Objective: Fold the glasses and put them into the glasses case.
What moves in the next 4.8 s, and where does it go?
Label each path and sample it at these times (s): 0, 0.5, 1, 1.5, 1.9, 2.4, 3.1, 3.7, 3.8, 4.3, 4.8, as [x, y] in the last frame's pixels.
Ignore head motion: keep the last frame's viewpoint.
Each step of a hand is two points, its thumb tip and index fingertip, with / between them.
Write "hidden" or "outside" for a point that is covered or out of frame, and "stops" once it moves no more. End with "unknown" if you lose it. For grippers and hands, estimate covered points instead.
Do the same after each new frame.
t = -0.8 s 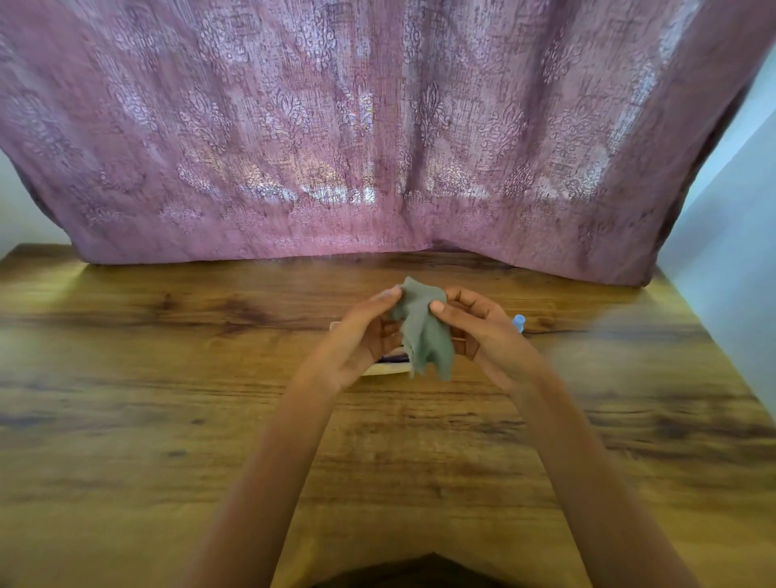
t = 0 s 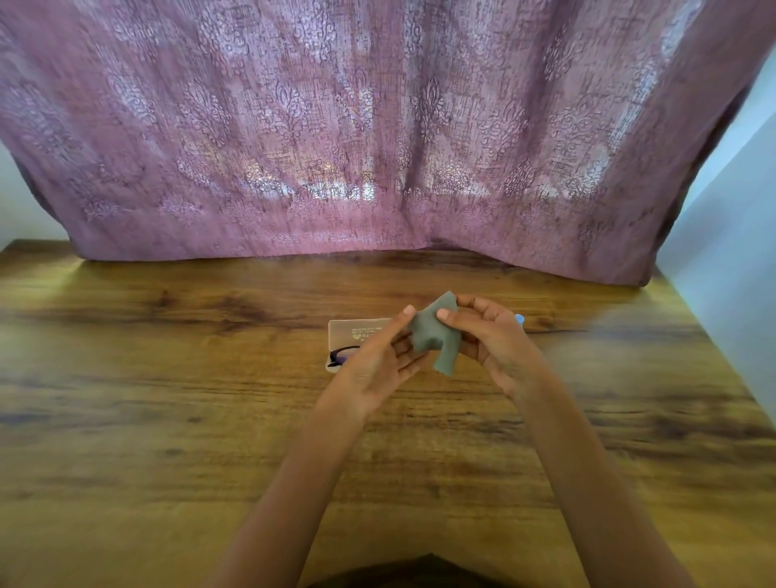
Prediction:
grey-green cleaning cloth: [435, 330] [433, 309] [431, 330] [435, 326] [427, 319] [423, 328] [406, 329] [427, 343] [426, 345] [376, 349] [388, 366]
translucent plastic glasses case: [361, 341] [361, 341] [361, 341] [361, 341] [361, 341] [361, 341] [361, 341] [373, 346] [372, 346] [386, 356] [388, 356]
left hand: [417, 314]/[430, 322] [417, 313]/[420, 297] [407, 299]/[419, 293] [402, 288]/[421, 305] [417, 316]/[414, 297] [404, 322]/[411, 311] [396, 319]/[394, 302] [343, 329]/[336, 328] [341, 331]/[335, 329] [352, 336]/[346, 337] [352, 338]/[348, 336]
right hand: [438, 312]/[437, 302] [447, 309]/[444, 302] [452, 309]/[442, 302] [451, 298]/[438, 293] [453, 294]/[437, 299] [444, 323]/[435, 317] [420, 322]/[415, 319] [427, 331]/[426, 326] [430, 328]/[431, 323] [387, 341]/[391, 341] [401, 357]/[412, 353]

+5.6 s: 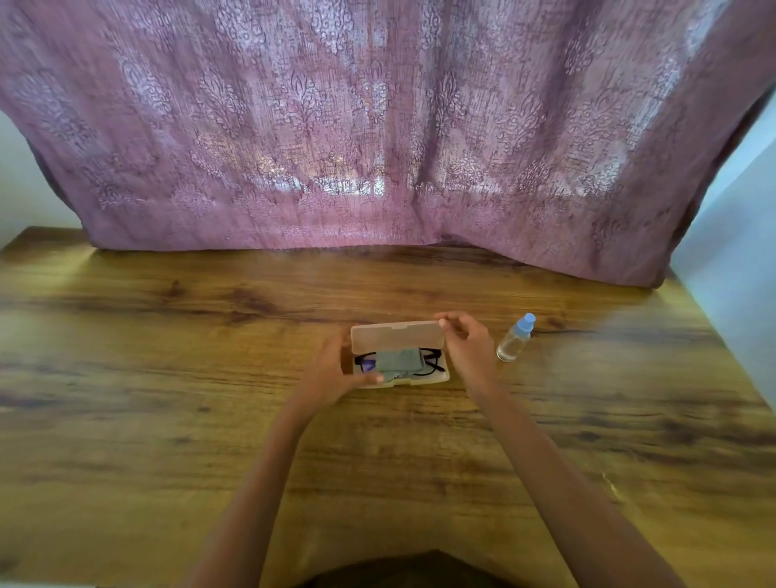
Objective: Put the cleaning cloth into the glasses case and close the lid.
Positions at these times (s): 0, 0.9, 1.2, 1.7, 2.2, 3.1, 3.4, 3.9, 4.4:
translucent plastic glasses case: [399, 353] [400, 362] [399, 357] [396, 356] [396, 359] [404, 313] stops
left hand: [388, 376]/[367, 331] [376, 384]/[367, 342] [372, 376]/[372, 335] [361, 369]/[371, 339] [367, 374]/[374, 340] [375, 336]/[372, 299] [376, 330]/[373, 294] [380, 332]/[369, 287] [382, 333]/[362, 290]
right hand: [445, 321]/[437, 315] [427, 381]/[425, 351] [430, 379]/[422, 340] [435, 373]/[424, 343] [422, 383]/[421, 347] [431, 329]/[424, 292] [429, 328]/[423, 293] [440, 310]/[436, 273] [504, 327]/[533, 301]

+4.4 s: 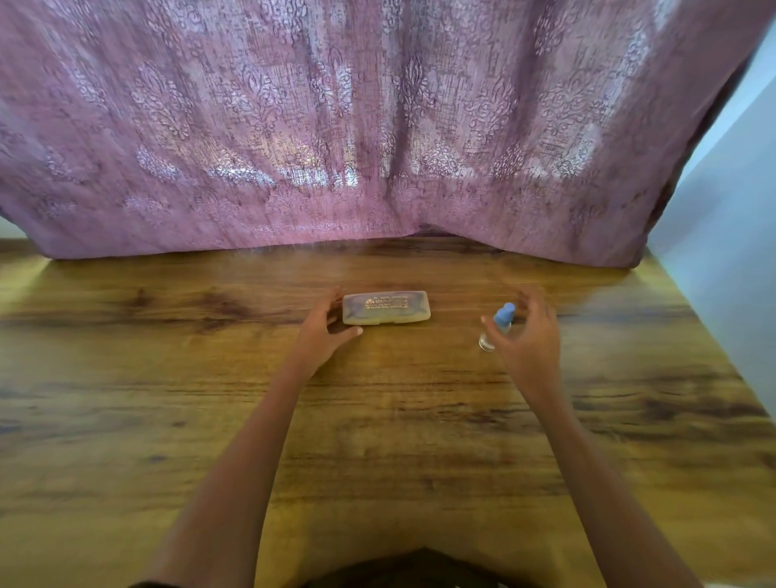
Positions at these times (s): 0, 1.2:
small clear spray bottle with blue cap: [497, 327] [447, 293]
right hand: [484, 318]/[513, 289] [439, 305]/[452, 292]

